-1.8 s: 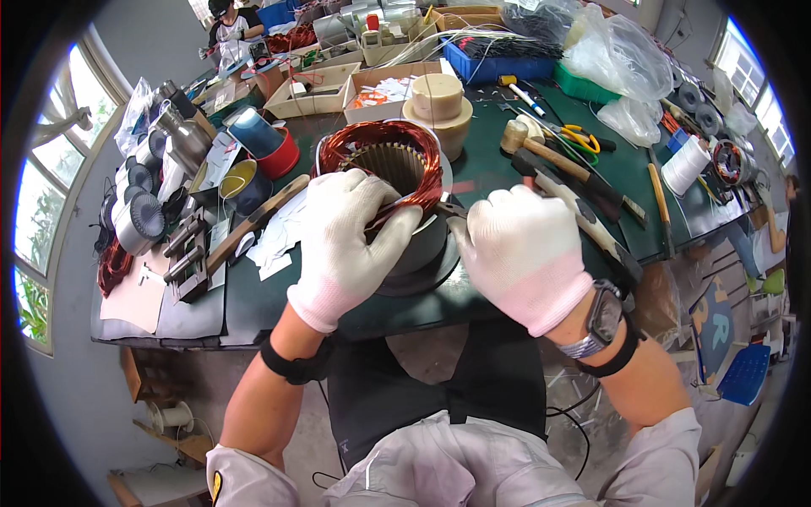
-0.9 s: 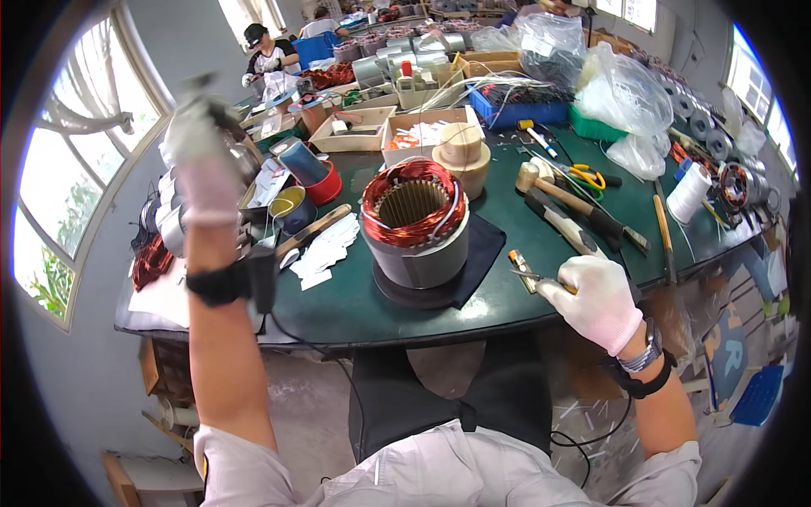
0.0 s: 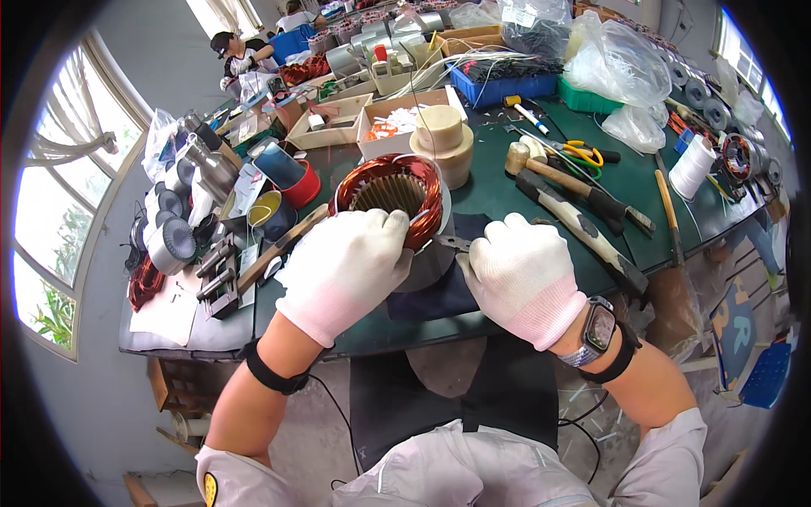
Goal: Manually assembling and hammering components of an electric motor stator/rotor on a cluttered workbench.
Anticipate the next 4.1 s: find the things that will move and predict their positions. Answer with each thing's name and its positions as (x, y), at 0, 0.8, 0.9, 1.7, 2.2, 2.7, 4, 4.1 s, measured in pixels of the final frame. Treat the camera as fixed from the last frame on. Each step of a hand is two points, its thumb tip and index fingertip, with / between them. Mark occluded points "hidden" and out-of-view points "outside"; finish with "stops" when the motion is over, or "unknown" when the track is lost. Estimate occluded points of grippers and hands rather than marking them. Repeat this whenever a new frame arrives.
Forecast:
small yellow-handled pliers: (456, 243) (442, 240) (439, 239) (445, 239) (439, 230) hidden hidden hidden
left hand: (393, 255)/(393, 229) (399, 235)/(384, 227) (403, 230)/(380, 233) (405, 224)/(405, 218) (393, 223)/(395, 222) (406, 217)/(406, 211) (407, 238)/(392, 228) (406, 239)/(393, 228)
right hand: (479, 266)/(488, 265) (462, 272)/(468, 268) (459, 271)/(466, 267) (463, 260)/(470, 262) (464, 233)/(468, 232) (450, 243)/(459, 242) (461, 222)/(466, 220) (461, 222)/(468, 219)

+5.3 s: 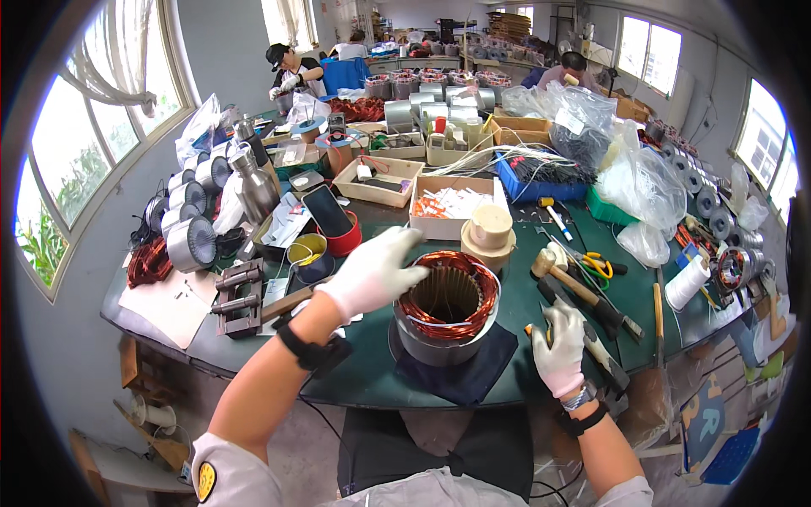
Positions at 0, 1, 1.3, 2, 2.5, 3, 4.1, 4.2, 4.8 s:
long thin metal rod: hidden hidden hidden hidden hidden hidden (632, 292) (626, 293) (580, 304)
folded white insulation paper strip: hidden hidden hidden hidden hidden hidden hidden (307, 308) (331, 337)
left hand: (422, 268)/(419, 240) (435, 254)/(427, 250) (359, 173)/(365, 187) (441, 347)/(447, 308) (445, 275)/(449, 264) (440, 274)/(452, 250) (342, 334)/(338, 317) (310, 328)/(304, 314) (331, 341)/(338, 340)
right hand: (536, 329)/(547, 311) (468, 243)/(466, 245) (524, 176)/(514, 191) (516, 375)/(524, 362) (523, 374)/(530, 369) (524, 376)/(531, 369) (640, 343)/(639, 343) (631, 348)/(629, 349) (587, 381)/(580, 377)

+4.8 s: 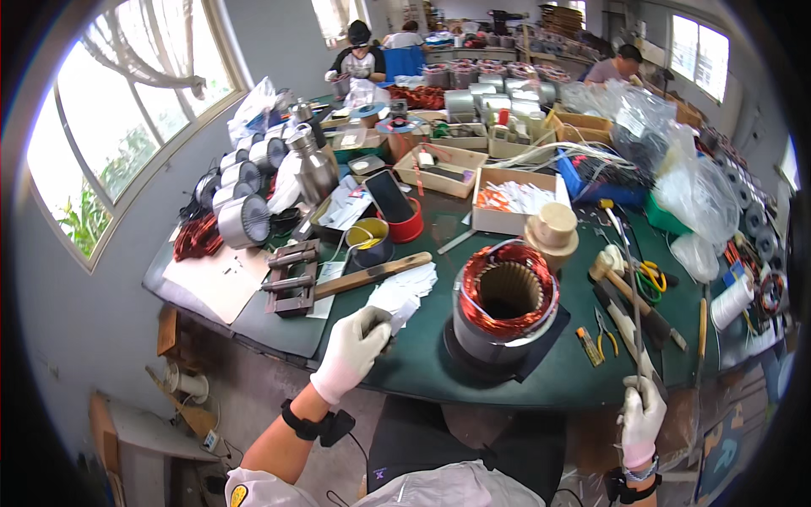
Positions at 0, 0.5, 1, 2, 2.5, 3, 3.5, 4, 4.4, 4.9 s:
stator with copper windings: (504, 304) (504, 304) (508, 298) (503, 292) (506, 294) (505, 295) (504, 295) (501, 291) (496, 289) (505, 294)
long thin metal rod: (634, 311) (586, 289) (587, 324) (572, 358) (587, 345) (589, 373) (594, 389) (595, 380) (582, 371) (586, 332)
folded white insulation paper strip: (384, 323) (524, 404) (536, 326) (543, 316) (554, 316) (552, 323) (509, 343) (545, 321) (535, 320) (557, 304)
left hand: (384, 327)/(390, 327) (507, 415)/(516, 398) (508, 339)/(519, 335) (522, 336)/(526, 334) (515, 350)/(517, 328) (523, 358)/(530, 331) (481, 356)/(495, 350) (521, 336)/(532, 331) (512, 341)/(522, 335) (513, 345)/(517, 307)
right hand: (631, 391)/(625, 386) (545, 399)/(538, 390) (586, 410)/(583, 394) (614, 421)/(604, 389) (630, 372)/(632, 377) (606, 411)/(604, 417) (631, 446)/(636, 443) (634, 429)/(646, 419) (630, 416)/(638, 405) (637, 345)/(638, 351)

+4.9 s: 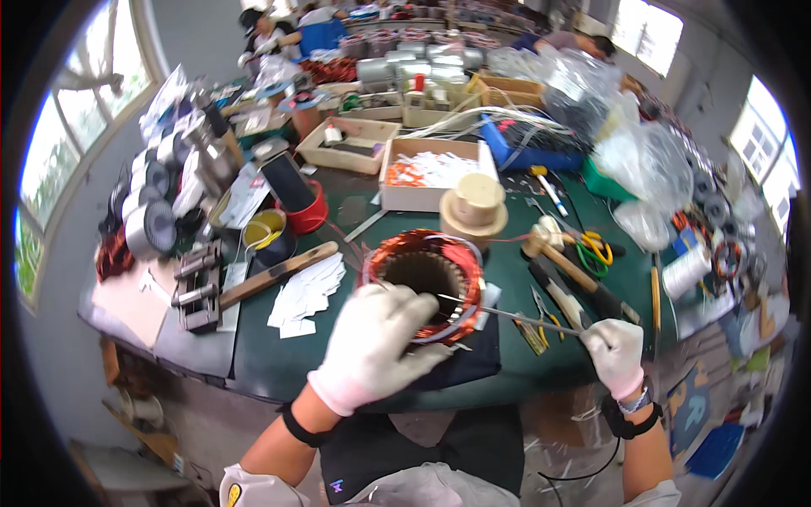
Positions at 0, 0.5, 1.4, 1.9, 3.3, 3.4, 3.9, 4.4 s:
long thin metal rod: (526, 319) (556, 309) (536, 381) (531, 369) (511, 396) (523, 401) (533, 388) (527, 376)
folded white insulation paper strip: (487, 302) (480, 310) (469, 323) (469, 318) (451, 347) (426, 351) (473, 332) (471, 320)
left hand: (437, 352)/(435, 310) (450, 366)/(443, 332) (440, 351)/(452, 345) (444, 343)/(453, 332) (414, 361)/(423, 353) (390, 363)/(398, 354) (443, 351)/(457, 348) (446, 349)/(455, 344)
right hand: (587, 333)/(588, 338) (580, 267)/(580, 290) (587, 433)/(592, 420) (596, 417)/(591, 396) (558, 446)/(560, 446) (571, 452)/(574, 454) (582, 436)/(593, 437) (575, 423)/(593, 408)

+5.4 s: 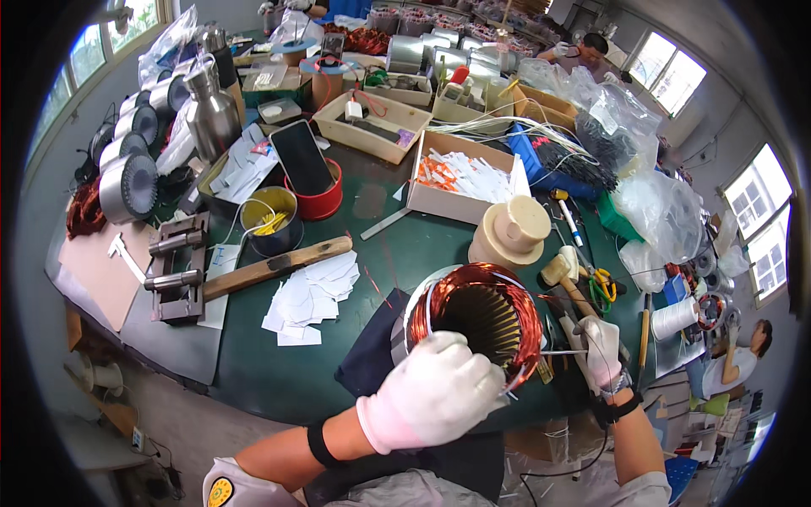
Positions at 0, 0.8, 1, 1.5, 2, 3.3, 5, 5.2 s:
long thin metal rod: (564, 352) (556, 422) (572, 424) (554, 406) (557, 383) (565, 427) (540, 379) (513, 392)
folded white insulation paper strip: hidden (515, 373) (514, 362) (523, 358) (532, 369) (518, 371) (521, 383) (521, 383)
left hand: (492, 403)/(496, 378) (464, 393)/(488, 386) (463, 383)/(487, 374) (480, 381)/(497, 370) (482, 400)/(475, 382) (475, 381)/(491, 377) (411, 363)/(419, 337) outside
right hand: (587, 320)/(578, 334) (582, 460)/(587, 463) (587, 457)/(597, 459) (565, 438)/(580, 445) (579, 407)/(576, 409) (582, 460)/(594, 464) (573, 403)/(568, 401) (544, 444)/(540, 436)

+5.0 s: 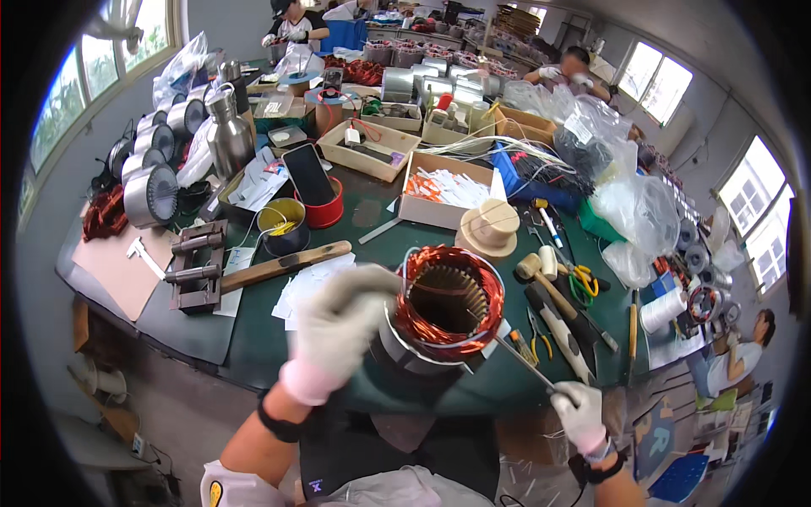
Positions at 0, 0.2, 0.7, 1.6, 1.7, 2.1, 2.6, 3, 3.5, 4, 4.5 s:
long thin metal rod: (525, 364) (496, 372) (508, 386) (543, 397) (547, 393) (518, 370) (532, 365) (521, 370) (551, 356) (558, 379) hidden
folded white insulation paper strip: (495, 337) (495, 337) (495, 337) (494, 339) (500, 338) (506, 336) (498, 327) (494, 334) (365, 357) hidden hidden
left hand: (393, 322)/(397, 297) (271, 481)/(216, 446) (490, 483)/(517, 464) (450, 355)/(468, 343) (454, 356)/(469, 344) (464, 360)/(479, 343) (460, 371)/(465, 341) (463, 372)/(473, 348) (339, 366)/(340, 364) (428, 269)/(421, 239) (454, 252)/(453, 209)
right hand: (561, 388)/(556, 387) (533, 426)/(529, 419) (529, 426)/(526, 421) (562, 440)/(572, 438) (565, 434)/(575, 431) (536, 407)/(544, 411) (553, 389)/(551, 392) (543, 403)/(540, 405) (581, 400)/(581, 397) (464, 333)/(495, 276) (463, 251)/(472, 213)

